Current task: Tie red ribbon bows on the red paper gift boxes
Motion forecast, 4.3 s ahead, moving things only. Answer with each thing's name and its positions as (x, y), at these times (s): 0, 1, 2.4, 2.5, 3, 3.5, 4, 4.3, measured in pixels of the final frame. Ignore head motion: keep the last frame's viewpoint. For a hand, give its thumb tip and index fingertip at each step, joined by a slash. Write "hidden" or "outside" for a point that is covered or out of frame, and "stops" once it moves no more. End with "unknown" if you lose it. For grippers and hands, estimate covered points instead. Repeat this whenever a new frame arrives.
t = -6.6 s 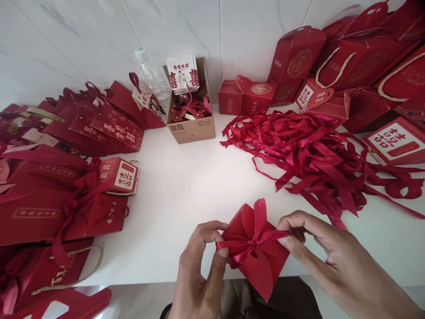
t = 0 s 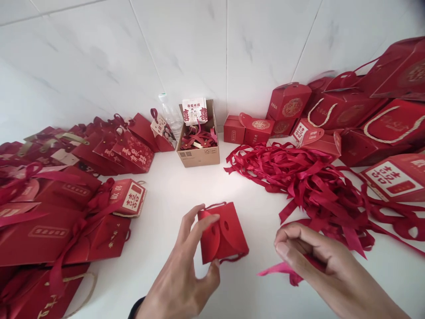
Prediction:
red gift box with rounded flaps and gold emblem: (223, 232) (222, 241) (219, 241) (218, 241) (218, 244) (226, 241) (236, 247) (236, 247)
red satin ribbon: (287, 269) (251, 240) hidden hidden hidden (191, 238) (214, 245) (218, 241)
left hand: (208, 254)/(217, 216) (204, 241)/(225, 229) (193, 236)/(191, 224) (190, 237)/(189, 225) (193, 240)/(195, 229) (166, 228)/(173, 239) (144, 252)/(143, 266) (202, 254)/(206, 247)
right hand: (277, 235)/(278, 258) (249, 233)/(250, 235) (220, 231)/(216, 240) (216, 235)/(214, 246) (211, 233)/(210, 245) (229, 238)/(221, 218) (263, 233)/(257, 218) (261, 239)/(261, 243)

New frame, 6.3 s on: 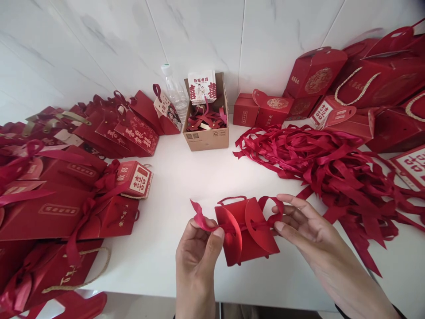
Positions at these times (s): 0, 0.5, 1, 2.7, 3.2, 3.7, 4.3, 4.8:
red satin ribbon: (244, 229) (243, 228) (249, 238) (266, 247) (273, 252) (302, 217) (268, 223) (267, 218)
left hand: (219, 224)/(215, 231) (207, 222)/(208, 230) (213, 225)/(214, 234) (206, 216)/(221, 210) (245, 159)/(271, 165) (306, 237)/(317, 262) (272, 220)/(293, 227) (228, 220)/(277, 222)
right hand: (277, 218)/(277, 197) (295, 212)/(288, 195) (300, 219)/(294, 209) unknown

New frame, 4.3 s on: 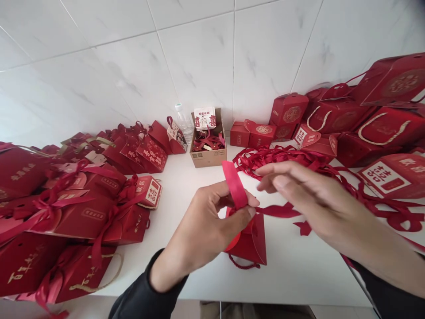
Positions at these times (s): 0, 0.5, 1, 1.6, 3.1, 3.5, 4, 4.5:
red satin ribbon: (251, 207) (251, 206) (244, 226) (244, 235) (249, 220) (251, 218) (248, 220) (249, 224)
left hand: (253, 205)/(263, 207) (227, 212)/(255, 205) (198, 227)/(202, 242) (213, 233)/(216, 221) (242, 220)/(246, 234) (239, 215)/(242, 212) (243, 216)/(245, 220) (245, 221)/(249, 217)
right hand: (271, 182)/(255, 179) (254, 197)/(252, 210) unknown

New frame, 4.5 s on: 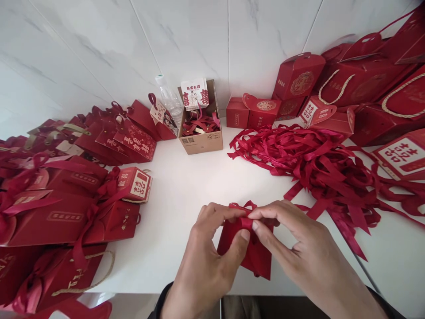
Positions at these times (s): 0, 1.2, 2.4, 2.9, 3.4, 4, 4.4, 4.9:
red gift box with rounded flaps and gold emblem: (251, 244) (255, 244) (259, 239) (264, 238) (266, 238) stops
red satin ribbon: (247, 222) (256, 231) (254, 231) (255, 235) (261, 225) stops
left hand: (242, 220)/(247, 213) (243, 224)/(249, 224) (263, 222)/(259, 233) (270, 235)/(278, 241) (259, 225)/(263, 225) (244, 211)/(250, 215) (243, 208)/(251, 213) (248, 209)/(254, 215)
right hand: (254, 220)/(252, 224) (285, 237)/(271, 227) (288, 258)/(247, 236) (264, 239)/(244, 223) (280, 223)/(266, 213) (293, 226)/(284, 216) (294, 221)/(288, 222) (286, 228)/(279, 223)

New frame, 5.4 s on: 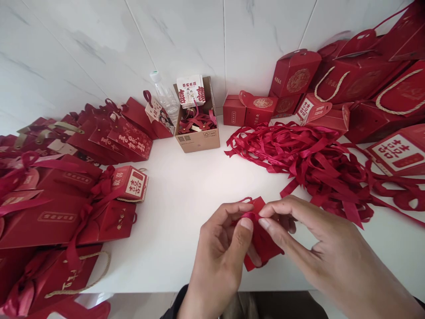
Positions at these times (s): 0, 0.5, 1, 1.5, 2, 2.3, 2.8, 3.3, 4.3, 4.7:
red gift box with rounded flaps and gold emblem: (261, 233) (258, 231) (254, 227) (252, 225) (253, 225) (253, 225) (253, 224) (253, 225) (253, 225) (253, 232)
left hand: (255, 213)/(257, 214) (258, 210)/(254, 225) (258, 218)/(268, 231) (260, 215)/(273, 231) (263, 218)/(272, 220) (255, 211)/(266, 220) (244, 206)/(253, 227) (248, 208)/(255, 225) (259, 214)/(256, 220) (233, 203)/(244, 219)
right hand: (263, 218)/(262, 222) (272, 252)/(256, 248) (272, 230)/(255, 225) (265, 220)/(252, 206) (264, 217)/(256, 207) (265, 212)/(259, 211) (260, 213)/(258, 206) (263, 207)/(265, 209) (253, 201)/(254, 213) (269, 218)/(260, 225)

